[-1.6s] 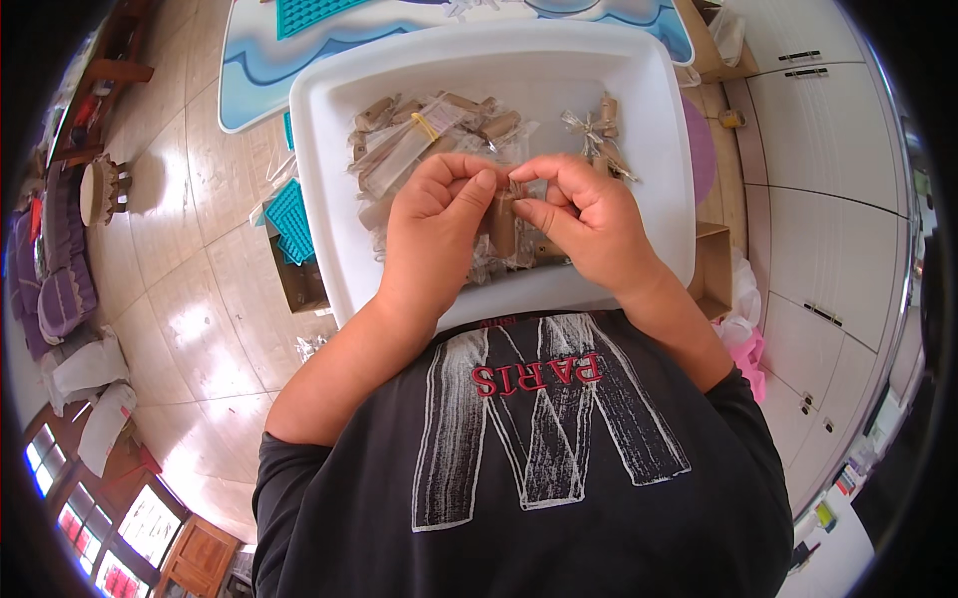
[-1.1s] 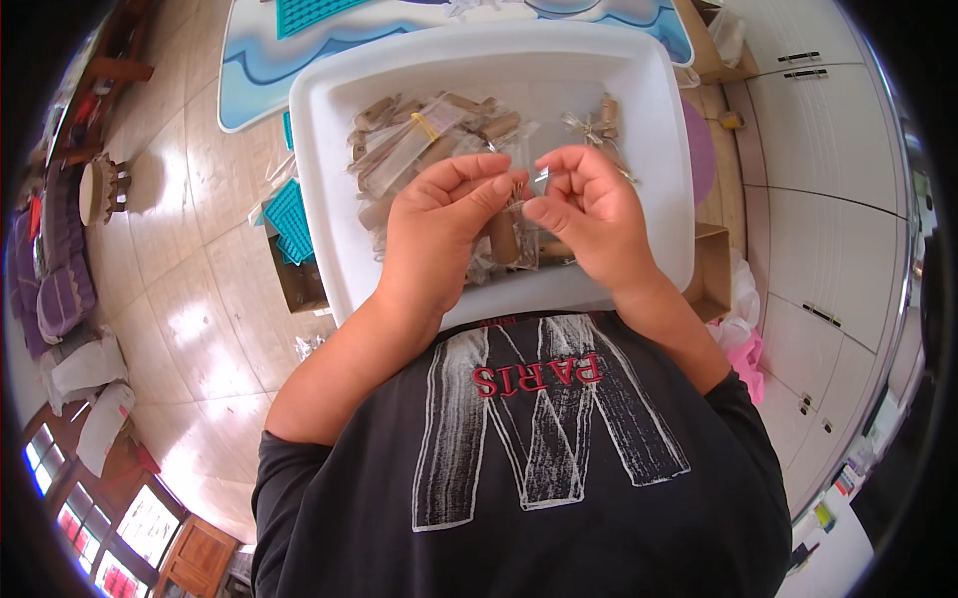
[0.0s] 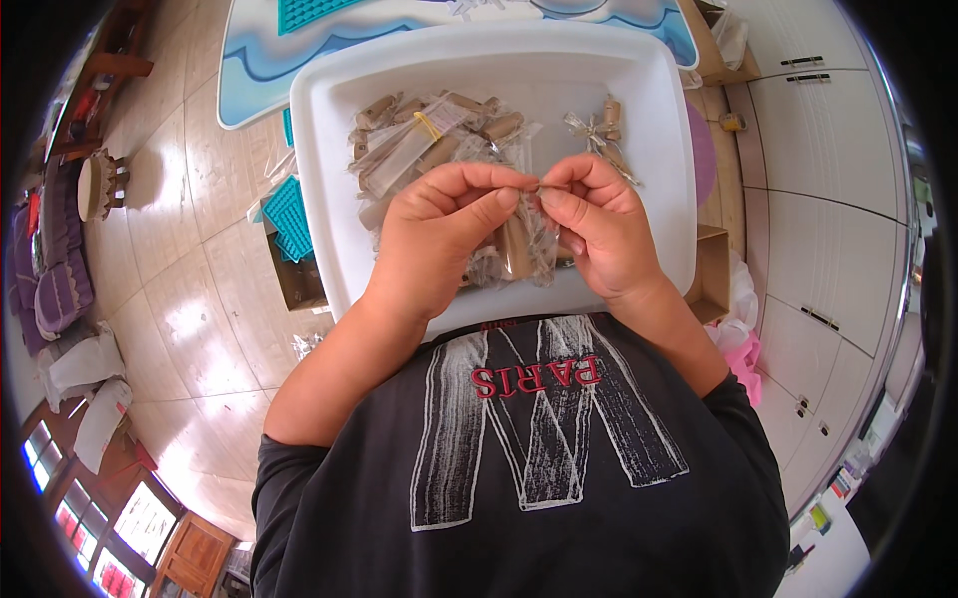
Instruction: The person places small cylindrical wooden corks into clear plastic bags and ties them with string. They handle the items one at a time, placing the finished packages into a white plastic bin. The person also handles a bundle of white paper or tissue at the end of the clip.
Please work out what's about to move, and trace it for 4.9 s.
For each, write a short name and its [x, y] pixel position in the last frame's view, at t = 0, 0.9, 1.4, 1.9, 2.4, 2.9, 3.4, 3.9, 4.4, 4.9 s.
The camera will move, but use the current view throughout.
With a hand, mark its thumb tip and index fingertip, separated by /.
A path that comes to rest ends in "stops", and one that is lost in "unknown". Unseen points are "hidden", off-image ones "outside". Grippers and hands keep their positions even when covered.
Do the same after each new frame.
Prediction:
clear bag with brown tube inside: [519, 244] [511, 239] [496, 246] hidden hidden hidden hidden hidden hidden hidden
brown cork-like tube: [558, 253] [558, 253] [558, 253] [569, 238] [578, 224] [544, 193] [577, 174] [563, 181] [557, 183] [545, 187]
bundle of clear bags with yellow band: [424, 127] [424, 127] [424, 127] [424, 127] [424, 127] [424, 127] [424, 127] [410, 113] [392, 153] [410, 149]
small clear plastic bag: hidden hidden hidden hidden hidden hidden hidden hidden [350, 172] [304, 168]
small silvery string bundle: hidden hidden hidden hidden [597, 222] [563, 222] [562, 197] [547, 205] [542, 206] [532, 213]
left hand: [508, 196]/[520, 181] [492, 191]/[489, 169] [475, 200]/[484, 162] [550, 247]/[550, 241] [549, 238]/[555, 218] [544, 213]/[535, 196] [383, 156]/[353, 144] [335, 191]/[355, 137] [330, 174]/[324, 161] [280, 209]/[278, 167]
right hand: [550, 191]/[550, 183] [566, 193]/[556, 183] [545, 204]/[549, 211] [660, 154]/[642, 152] [625, 192]/[617, 178] [576, 210]/[564, 173] [596, 180]/[583, 157] [581, 184]/[570, 162] [574, 189]/[566, 160] [564, 191]/[554, 163]

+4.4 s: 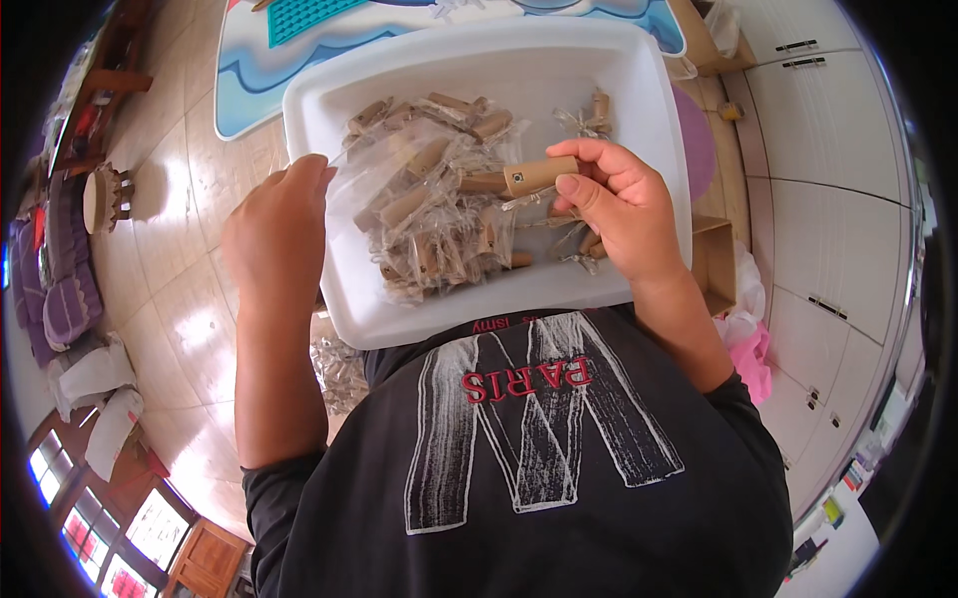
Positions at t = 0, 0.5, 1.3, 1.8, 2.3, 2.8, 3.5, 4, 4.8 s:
brown cork-like tube: [540, 176] [529, 181] [538, 165] [523, 180] [532, 176] [503, 226] [486, 239] [504, 233] [498, 235]
small clear plastic bag: [341, 176] [299, 174] [481, 223] [478, 220] [480, 224] [489, 257] [489, 248] [504, 242] [501, 244]
small silvery string bundle: [528, 200] [519, 208] [521, 188] [514, 202] [520, 199] [499, 260] hidden hidden hidden
left hand: [323, 178]/[317, 166] [277, 214]/[274, 174] [451, 205]/[438, 172] [449, 205]/[428, 164] [450, 207]/[431, 163] [499, 240]/[500, 220] [484, 194]/[503, 187] [490, 201]/[508, 190] [492, 200]/[510, 188]
right hand: [560, 182]/[551, 154] [549, 185]/[539, 157] [559, 180]/[560, 147] [544, 189]/[538, 157] [550, 189]/[546, 154] [519, 233]/[506, 203] [524, 221]/[510, 200] [506, 187]/[502, 174] [505, 180]/[508, 169]

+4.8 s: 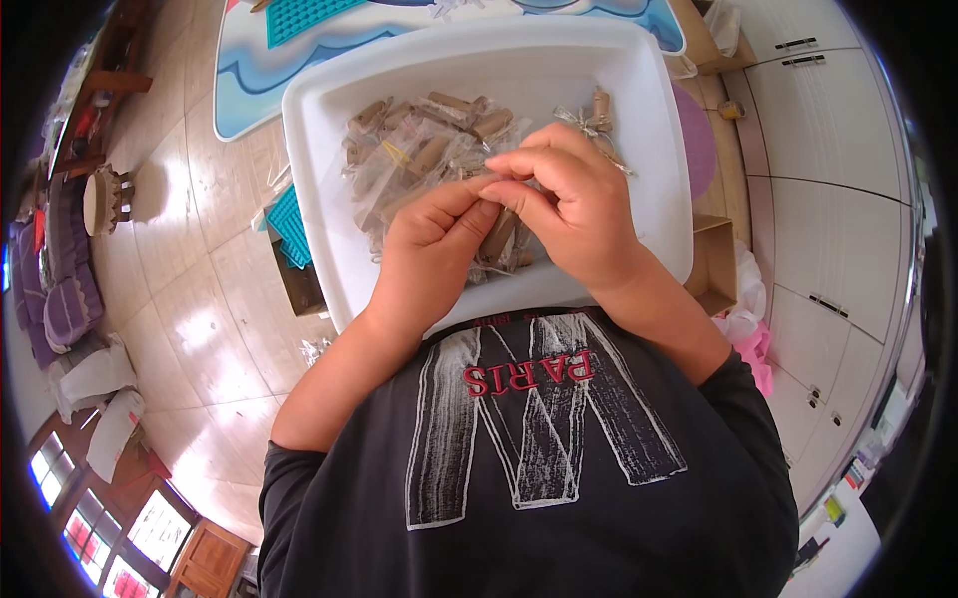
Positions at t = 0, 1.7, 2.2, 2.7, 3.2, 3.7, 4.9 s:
brown cork-like tube: [572, 164] [572, 164] [572, 164] [572, 164] [572, 164] hidden [531, 204]
small silvery string bundle: hidden hidden hidden hidden hidden [587, 179] [522, 231]
left hand: [492, 199]/[510, 188] [458, 202]/[474, 197] [461, 225]/[470, 212] [441, 216]/[445, 196] [559, 210]/[558, 202] [571, 214]/[571, 151] [515, 208]/[508, 186]
right hand: [505, 179]/[509, 169] [532, 196]/[523, 196] [506, 205]/[504, 213] [720, 134]/[704, 180] [672, 153]/[644, 154] [624, 164]/[606, 184] [551, 213]/[549, 192]

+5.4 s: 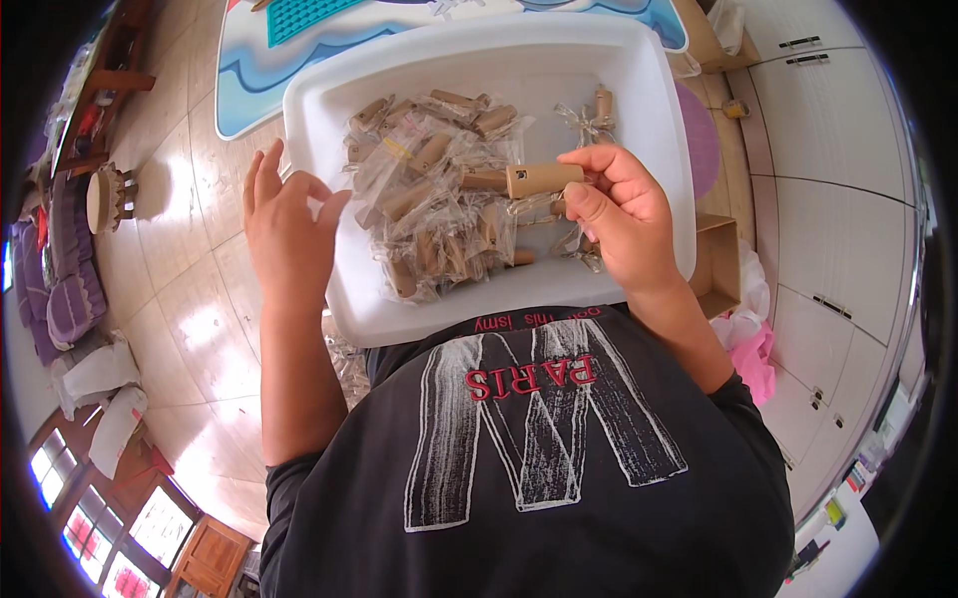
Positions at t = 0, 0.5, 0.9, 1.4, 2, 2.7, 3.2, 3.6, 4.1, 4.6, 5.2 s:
brown cork-like tube: [539, 182] [548, 162] [557, 187] [516, 206] hidden hidden [510, 228] [518, 234] [502, 218] [503, 224] [451, 239]
small clear plastic bag: [356, 187] [457, 204] [472, 223] [486, 230] [486, 230] [497, 226] [509, 235] [517, 238] [505, 223] [507, 229] [455, 244]
small silvery string bundle: [526, 209] [531, 187] [531, 200] [508, 238] hidden hidden hidden hidden hidden [527, 233] hidden
left hand: [333, 185]/[308, 182] [426, 214]/[417, 216] [450, 224]/[441, 219] [480, 231]/[472, 212] [487, 208]/[490, 189] [504, 197]/[508, 177] [499, 190]/[515, 176] [512, 197]/[529, 185] [482, 183]/[494, 179] [463, 185]/[476, 185] [428, 208]/[432, 177]

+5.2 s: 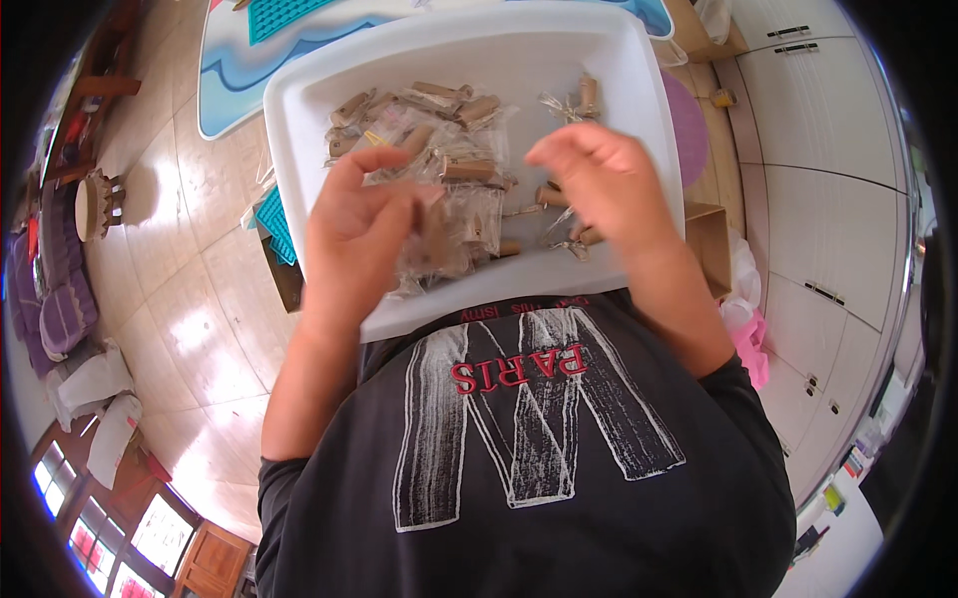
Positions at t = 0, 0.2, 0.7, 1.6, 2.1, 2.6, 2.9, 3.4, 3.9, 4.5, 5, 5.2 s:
brown cork-like tube: [507, 247] [507, 247] hidden hidden [523, 186] [529, 194] [545, 198] [510, 206] [525, 168] [540, 160] [505, 211] [502, 219]
small silvery string bundle: hidden hidden hidden [555, 158] [586, 120] [548, 245] [543, 143] [529, 189] [522, 146] hidden hidden hidden
left hand: [408, 200]/[412, 169] [405, 200]/[414, 187] [532, 213]/[528, 209] [544, 175]/[547, 138] [517, 194]/[531, 172] [493, 161]/[520, 172] [518, 181]/[528, 187] [494, 174]/[500, 176] [329, 179]/[317, 175] [282, 180]/[290, 138] [486, 240]/[483, 172] [497, 243]/[489, 192]
right hand: [550, 145]/[544, 161] [656, 118]/[637, 119] [608, 153]/[598, 136] [597, 158]/[590, 150] [631, 137]/[630, 127] [584, 214]/[579, 208] [583, 152]/[578, 145] [534, 198]/[535, 190] [558, 159]/[553, 158] [573, 147]/[554, 156] [534, 181]/[518, 195] [528, 185]/[511, 200]

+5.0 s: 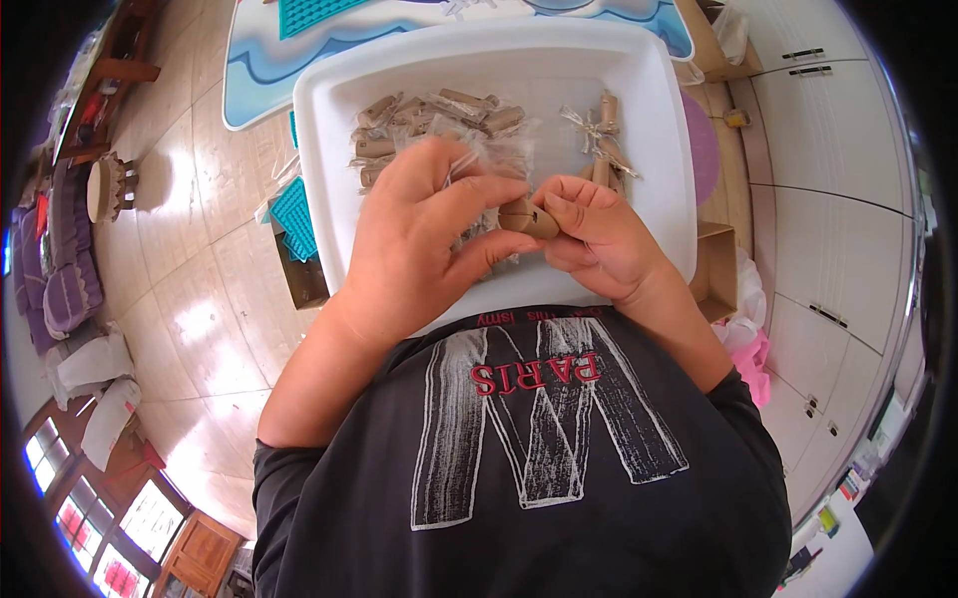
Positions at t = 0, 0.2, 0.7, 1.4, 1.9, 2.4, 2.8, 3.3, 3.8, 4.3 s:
brown cork-like tube: [528, 220] [525, 228] [534, 222] [563, 166] [560, 169] [556, 168] [564, 163] [561, 205] [537, 216] [534, 205]
small clear plastic bag: hidden hidden hidden [469, 209] [472, 212] [465, 208] [470, 216] [488, 223] [495, 217] [517, 200]
small silvery string bundle: hidden hidden hidden [562, 147] [558, 154] [554, 154] [565, 143] [542, 189] [523, 200] [525, 187]
left hand: [510, 247]/[512, 181] [520, 250]/[516, 201] [506, 220]/[503, 189] [459, 184]/[460, 188] [461, 176]/[461, 184] [460, 178]/[463, 189] [464, 183]/[466, 193] [472, 199]/[466, 204] [508, 240]/[508, 217] [534, 219]/[532, 207]
right hand: [557, 193]/[540, 206] [550, 197]/[533, 210] [554, 194]/[540, 207] [601, 164]/[607, 154] [591, 170]/[601, 158] [588, 170]/[598, 157] [596, 167]/[606, 156] [583, 174]/[580, 170] [562, 191]/[556, 179] [548, 188]/[542, 167]

